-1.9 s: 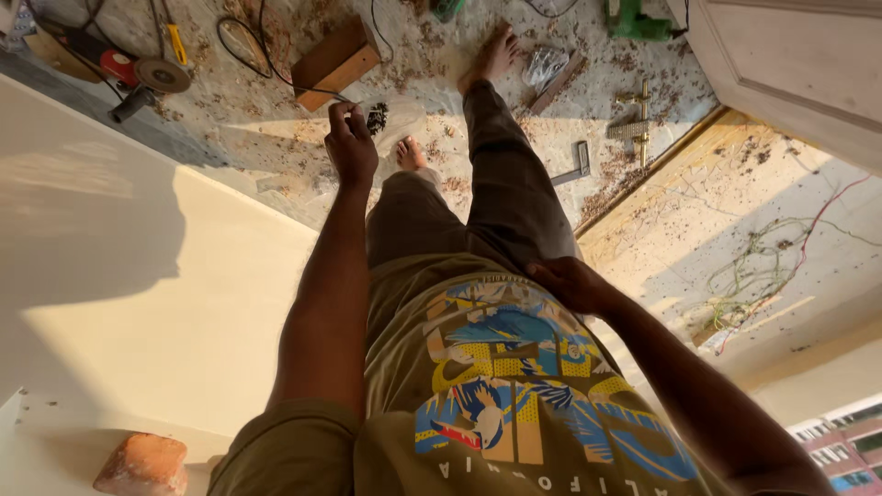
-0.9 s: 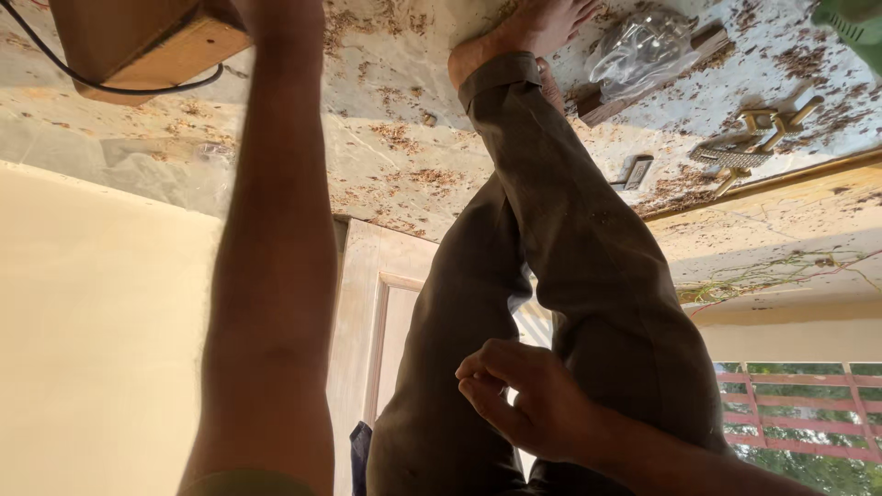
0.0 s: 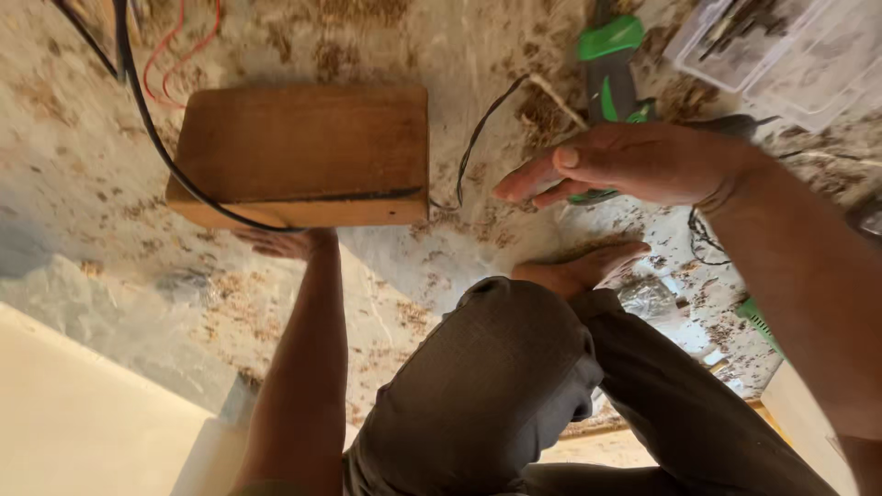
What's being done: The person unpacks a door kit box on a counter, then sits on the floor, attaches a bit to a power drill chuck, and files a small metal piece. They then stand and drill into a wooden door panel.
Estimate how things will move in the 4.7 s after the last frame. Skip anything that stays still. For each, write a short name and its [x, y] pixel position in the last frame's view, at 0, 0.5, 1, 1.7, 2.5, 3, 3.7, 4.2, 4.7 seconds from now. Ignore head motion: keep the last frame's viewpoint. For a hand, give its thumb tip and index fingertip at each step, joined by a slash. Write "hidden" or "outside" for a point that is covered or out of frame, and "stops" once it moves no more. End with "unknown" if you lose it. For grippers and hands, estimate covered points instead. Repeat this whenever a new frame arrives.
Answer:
green corded power drill: [755, 317] [755, 317] [755, 317] [797, 300] [629, 303] [603, 268] [610, 258] [655, 274] [726, 311]
dark metal chuck key: hidden hidden hidden hidden hidden hidden hidden outside [820, 351]
left hand: [298, 181]/[228, 206] [242, 135]/[196, 139] [475, 241]/[491, 210] [879, 333]/[866, 315] outside unknown
right hand: [567, 163]/[515, 179] [838, 381]/[878, 370] [766, 319]/[796, 304] [758, 322]/[792, 308] [556, 335]/[595, 336] [568, 327]/[602, 307] [575, 318]/[614, 296] [608, 340]/[658, 309] [799, 353]/[843, 318]

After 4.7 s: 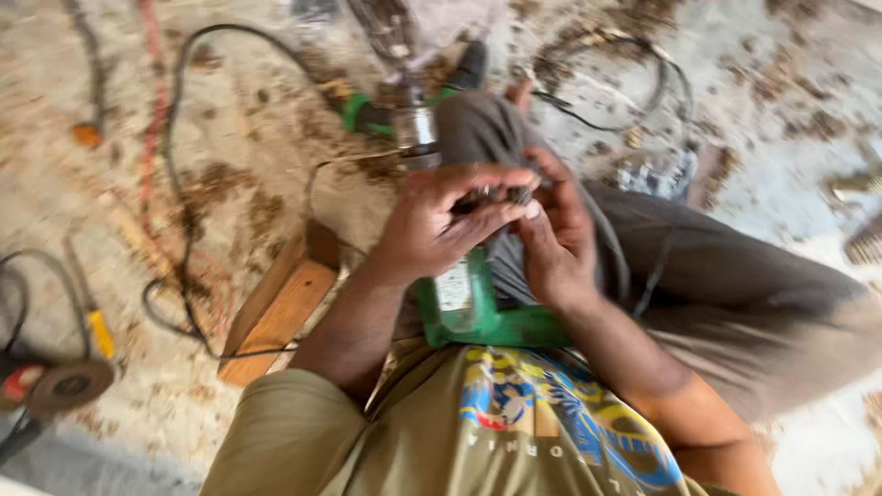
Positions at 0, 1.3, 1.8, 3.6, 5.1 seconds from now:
dark metal chuck key: [510, 197] [540, 177] [541, 185] [562, 230] [715, 173]
small silver chuck key: hidden [312, 103] [358, 98] hidden hidden
left hand: [514, 209]/[523, 175] [298, 98]/[303, 72] [363, 91]/[370, 81] outside/[320, 23] [450, 47]/[447, 29]
right hand: [527, 210]/[536, 152] [554, 175]/[543, 168] [553, 185]/[544, 174] [583, 236]/[571, 227] [746, 180]/[725, 179]

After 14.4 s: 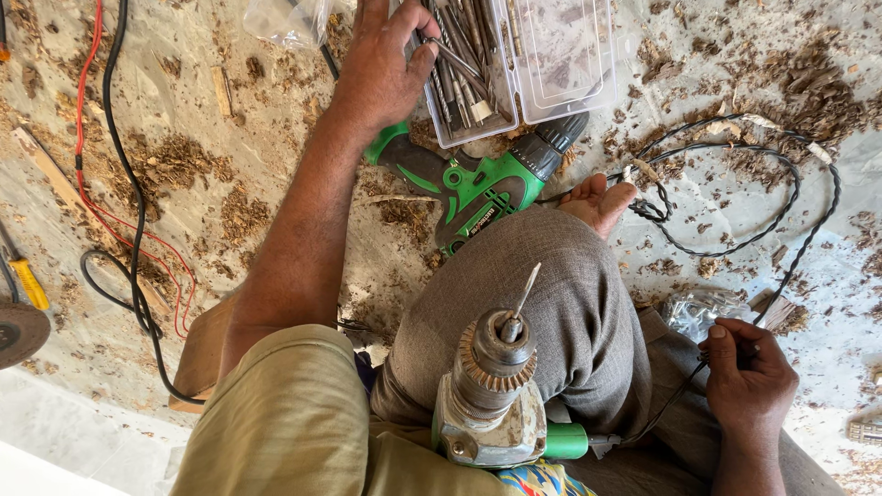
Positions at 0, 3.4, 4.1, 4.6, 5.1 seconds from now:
green corded power drill: [491, 411] [491, 411] [491, 411] [493, 410] [526, 460]
long dark metal bit: [455, 59] hidden [493, 59] hidden hidden
left hand: [429, 52]/[425, 36] outside [351, 32]/outside [386, 159]/[480, 114] [653, 151]/[633, 129]
right hand: [719, 328]/[719, 327] [722, 321]/[722, 320] [609, 148]/[626, 109] [846, 232]/outside [577, 81]/[592, 20]

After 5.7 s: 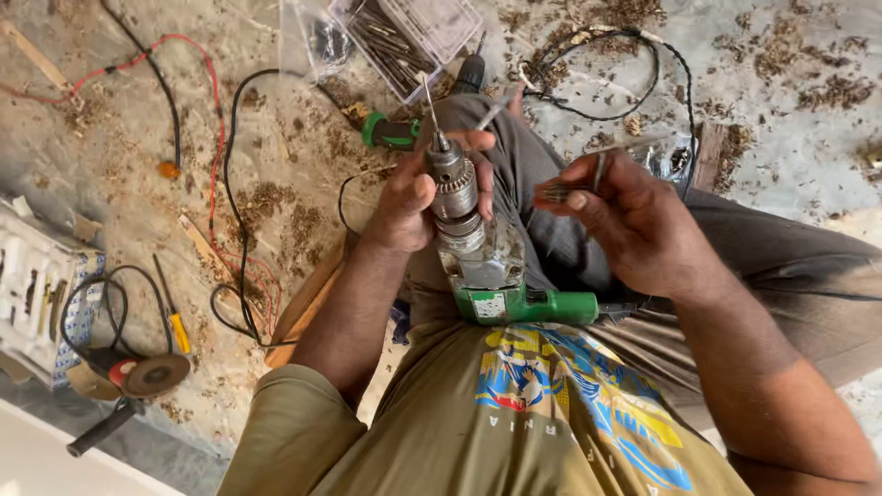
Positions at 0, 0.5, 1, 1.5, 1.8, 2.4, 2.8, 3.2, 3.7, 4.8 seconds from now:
green corded power drill: [480, 255] [487, 284] [508, 275] [503, 258] [513, 245] [589, 277] [626, 294] [597, 282] [585, 270] [579, 235]
dark metal chuck key: [576, 187] [501, 194] [525, 163] [535, 139] [540, 126] [754, 207] [724, 309] [683, 279] [680, 252] [649, 89]
long dark metal bit: [492, 113] [424, 153] [441, 139] [433, 113] [483, 127] [611, 164] [597, 190] [588, 152] [571, 146] hidden
left hand: [416, 191]/[480, 148] [437, 237]/[460, 188] [466, 225]/[465, 171] [485, 165]/[474, 126] [490, 147]/[525, 128] [604, 262]/[629, 216] [649, 314]/[644, 236] [600, 256]/[624, 209] [604, 243]/[627, 190] [599, 169]/[627, 134]
right hand: [576, 200]/[564, 183] [510, 193]/[504, 162] [521, 166]/[520, 147] [521, 102]/[509, 101] [549, 155]/[549, 150] [736, 232]/[735, 216] [708, 338]/[706, 322] [684, 298]/[671, 285] [697, 263]/[679, 249] [656, 112]/[643, 104]

